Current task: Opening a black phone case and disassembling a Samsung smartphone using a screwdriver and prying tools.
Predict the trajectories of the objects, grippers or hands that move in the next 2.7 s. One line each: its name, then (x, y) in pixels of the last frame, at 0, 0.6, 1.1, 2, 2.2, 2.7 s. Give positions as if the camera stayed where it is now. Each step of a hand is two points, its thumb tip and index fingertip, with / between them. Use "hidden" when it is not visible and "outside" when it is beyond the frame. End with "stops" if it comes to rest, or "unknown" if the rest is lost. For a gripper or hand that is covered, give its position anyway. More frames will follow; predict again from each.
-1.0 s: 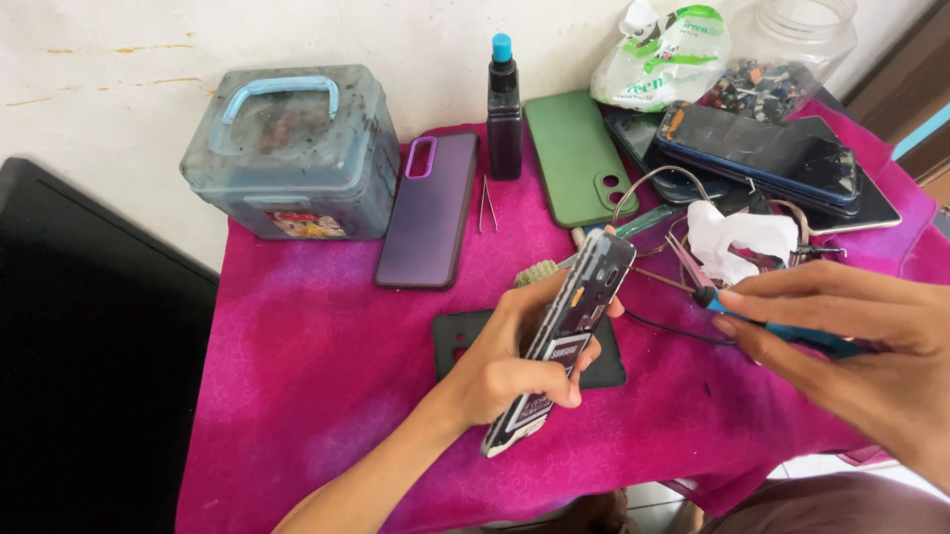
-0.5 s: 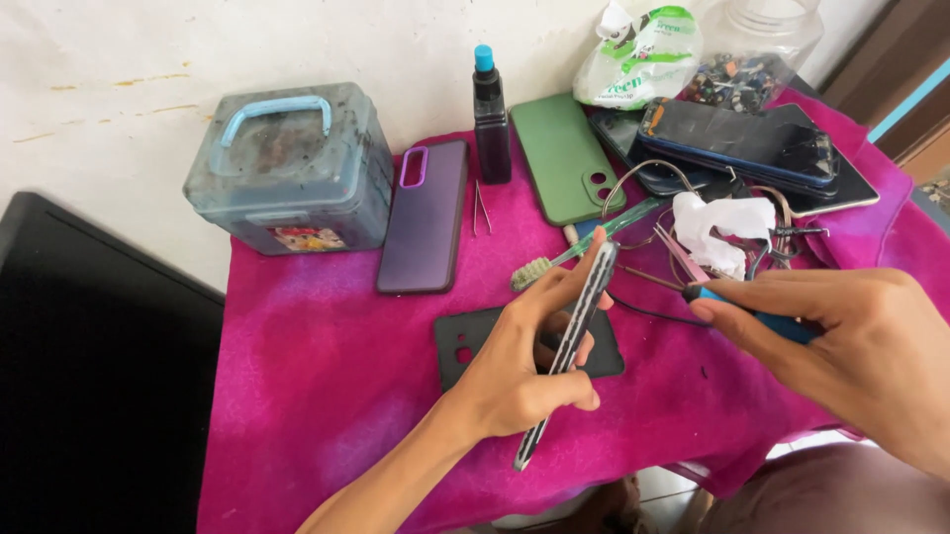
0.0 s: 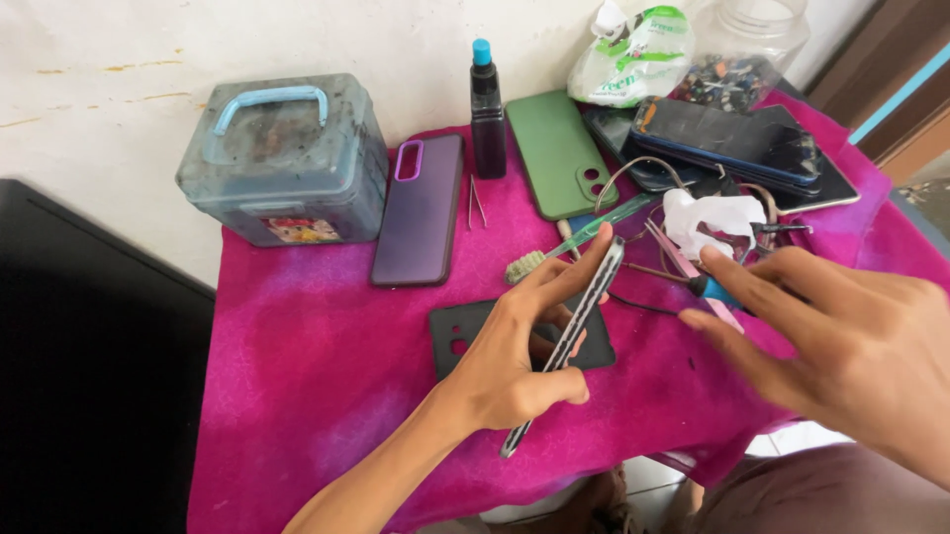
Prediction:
Samsung smartphone with back cover off: (564, 349) (558, 353) (544, 345) (535, 341) (540, 347) (544, 355)
blue-handled screwdriver: (732, 295) (731, 280) (713, 279) (705, 284) (711, 287) (707, 292)
left hand: (580, 388)/(611, 228) (579, 395)/(591, 222) (567, 389)/(592, 259) (554, 384)/(558, 211) (560, 392)/(592, 267) (563, 397)/(593, 295)
right hand: (690, 326)/(706, 256) (698, 292)/(729, 334) (781, 321)/(685, 244) (708, 262)/(699, 281) (682, 306)/(703, 230) (676, 299)/(712, 285)

